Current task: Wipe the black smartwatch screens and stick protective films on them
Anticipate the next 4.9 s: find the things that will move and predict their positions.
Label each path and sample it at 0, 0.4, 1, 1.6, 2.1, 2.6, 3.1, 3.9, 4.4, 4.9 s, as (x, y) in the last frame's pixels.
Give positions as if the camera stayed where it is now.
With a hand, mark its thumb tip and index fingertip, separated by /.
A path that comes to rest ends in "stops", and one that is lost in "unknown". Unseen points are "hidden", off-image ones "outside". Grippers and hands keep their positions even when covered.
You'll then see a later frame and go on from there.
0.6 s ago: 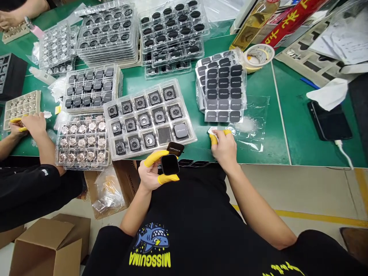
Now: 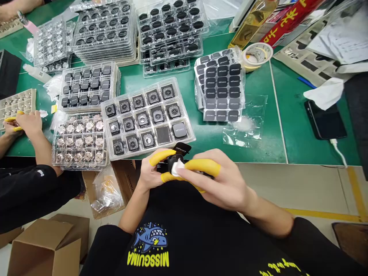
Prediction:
black smartwatch: (174, 164) (171, 161) (166, 159) (172, 162) (171, 166) (166, 158) (166, 157) (162, 157) (169, 166) (159, 162)
small white wiping cloth: (178, 168) (171, 151) (232, 129) (183, 162) (172, 167) (178, 145) (188, 148) (219, 134) stops
black protective film with logo: (182, 149) (179, 143) (173, 146) (179, 147) (182, 155) (171, 143) (175, 142) (167, 141) (170, 147) (160, 145)
left hand: (180, 182)/(174, 153) (179, 177)/(169, 149) (175, 177)/(163, 149) (180, 182)/(170, 151) (175, 185)/(174, 155) (171, 177)/(162, 147) (173, 178)/(163, 144) (171, 172)/(156, 145) (181, 184)/(164, 156) (170, 174)/(151, 152)
right hand: (191, 172)/(177, 174) (182, 156)/(169, 155) (233, 125)/(229, 125) (191, 170)/(177, 169) (181, 181)/(170, 176) (186, 152)/(175, 152) (198, 161)/(181, 164) (225, 135)/(221, 124) (177, 152)/(177, 138) (182, 147)/(196, 124)

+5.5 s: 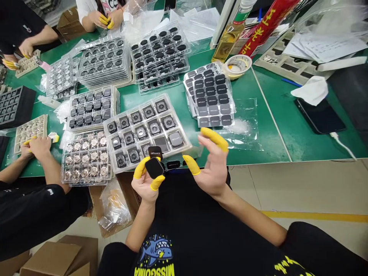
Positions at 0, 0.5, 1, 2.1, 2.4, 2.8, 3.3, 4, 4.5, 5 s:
black smartwatch: (154, 168) (166, 175) (168, 176) (171, 178) (171, 175) (168, 173) (171, 175) (171, 176) (167, 180) (156, 176)
black protective film with logo: (155, 152) (164, 158) (167, 159) (167, 159) (165, 157) (162, 156) (167, 155) (168, 158) (167, 161) (172, 167)
left hand: (163, 177)/(147, 159) (179, 191)/(162, 166) (180, 190)/(164, 167) (182, 188)/(166, 165) (183, 187)/(165, 165) (181, 187)/(162, 165) (181, 187)/(168, 165) (181, 190)/(166, 166) (180, 195)/(163, 169) (168, 187)/(151, 164)
right hand: (184, 157)/(198, 137) (172, 161)/(168, 147) (171, 160)/(170, 160) (175, 157)/(174, 157) (173, 151)/(171, 154) (172, 152)/(165, 156) (175, 151)/(170, 153) (171, 158)/(172, 159) (172, 165)/(173, 167) (183, 169)/(185, 168)

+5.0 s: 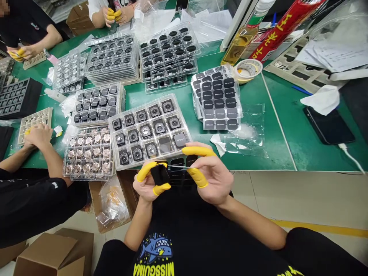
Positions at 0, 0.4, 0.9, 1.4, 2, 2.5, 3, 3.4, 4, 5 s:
black smartwatch: (160, 175) (169, 170) (169, 170) (170, 170) (170, 169) (170, 170) (169, 170) (169, 169) (169, 171) (167, 146)
black protective film with logo: (178, 166) (174, 159) (167, 168) (168, 170) (167, 169) (167, 170) (167, 170) (169, 169) (169, 171) (167, 146)
left hand: (171, 187)/(155, 163) (178, 188)/(167, 160) (175, 192)/(169, 160) (175, 189)/(171, 160) (175, 189)/(172, 159) (175, 191)/(172, 160) (175, 190)/(172, 160) (174, 188)/(170, 158) (175, 188)/(171, 161) (154, 179)/(152, 167)
right hand: (189, 169)/(191, 169) (180, 164)/(188, 165) (169, 171)/(182, 172) (168, 168)/(182, 170) (166, 168)/(180, 169) (166, 168)/(179, 169) (166, 168)/(179, 169) (173, 163)/(176, 160) (171, 163)/(174, 166) (168, 143)/(169, 143)

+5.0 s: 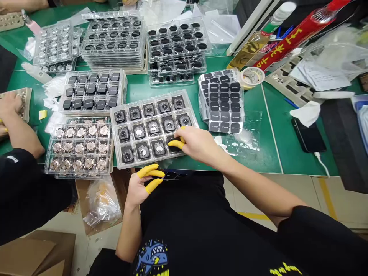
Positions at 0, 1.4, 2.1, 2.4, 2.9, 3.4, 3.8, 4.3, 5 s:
black smartwatch: (159, 148) (177, 178) (188, 181) (186, 186) (184, 183) (181, 174) (179, 171) (186, 168) (184, 170)
small white wiping cloth: (220, 142) (220, 142) (220, 142) (220, 142) (220, 142) (220, 142) (220, 142) (224, 144) (185, 161)
left hand: (161, 180)/(158, 167) (172, 191)/(167, 174) (184, 197)/(176, 170) (185, 198)/(181, 173) (187, 193)/(181, 171) (184, 186)/(175, 169) (183, 181)/(173, 162) (189, 183)/(180, 159) (191, 186)/(183, 161)
right hand: (175, 141)/(176, 141) (169, 182)/(170, 176) (181, 176)/(183, 178) (180, 179)/(181, 178) (185, 177)/(185, 178) (250, 132)/(255, 133) (257, 128)/(270, 119) (226, 144)/(221, 144) (195, 173)/(182, 168)

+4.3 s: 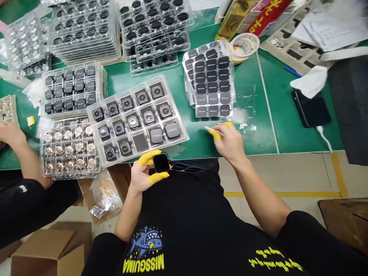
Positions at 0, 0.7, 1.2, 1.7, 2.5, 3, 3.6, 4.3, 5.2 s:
black smartwatch: (161, 163) (160, 164) (157, 163) (157, 168) (154, 164) (151, 164) (150, 163) (150, 168) (150, 166)
small white wiping cloth: (210, 130) (159, 156) (165, 161) (155, 169) (148, 156) (162, 160) (161, 173) (157, 171) (169, 152)
left hand: (167, 177)/(159, 153) (168, 179)/(162, 155) (165, 179)/(158, 152) (166, 184)/(162, 157) (160, 180)/(156, 153) (157, 183)/(151, 152) (155, 182)/(149, 152) (157, 191)/(148, 156) (155, 187)/(149, 154)
right hand: (212, 130)/(209, 131) (169, 167)/(158, 163) (184, 173)/(160, 172) (166, 179)/(163, 179) (158, 165)/(151, 164) (179, 168)/(163, 168) (171, 174)/(162, 175) (174, 177)/(159, 178) (182, 161)/(161, 163)

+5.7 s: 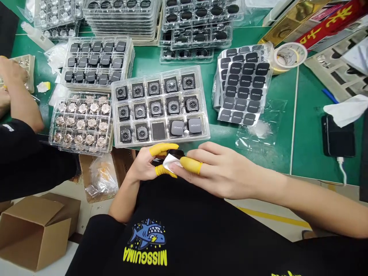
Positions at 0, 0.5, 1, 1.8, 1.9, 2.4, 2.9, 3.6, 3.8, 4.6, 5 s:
black smartwatch: (174, 158) (166, 152) (170, 155) (168, 154) (160, 149) (149, 141) (155, 147) (158, 148) (160, 150) (151, 133) (146, 133)
small white wiping cloth: (171, 163) (197, 132) (200, 143) (222, 133) (248, 117) (221, 132) stops
clear sheet of black films: (190, 159) (190, 159) (190, 159) (190, 159) (190, 159) (185, 142) (190, 151) (191, 150) (193, 150) (184, 151) (185, 153)
black protective film with logo: (203, 161) (203, 161) (203, 161) (203, 161) (203, 161) (204, 135) (207, 147) (210, 144) (212, 144) (207, 147) (205, 144)
left hand: (177, 176)/(179, 147) (168, 171)/(165, 140) (174, 175)/(171, 143) (175, 172)/(169, 142) (169, 164)/(159, 136) (155, 151)/(145, 132) (166, 157)/(148, 137) (169, 159)/(152, 137) (170, 161)/(155, 139) (162, 139)/(158, 133) (155, 138)/(153, 134)
right hand: (186, 171)/(174, 172) (215, 144)/(189, 137) (212, 156)/(193, 149) (239, 140)/(218, 137) (257, 129)/(247, 118) (229, 135)/(235, 122) (204, 151)/(201, 137) (201, 148)/(198, 145) (206, 147)/(200, 147) (195, 149)/(198, 149) (197, 147)/(198, 148)

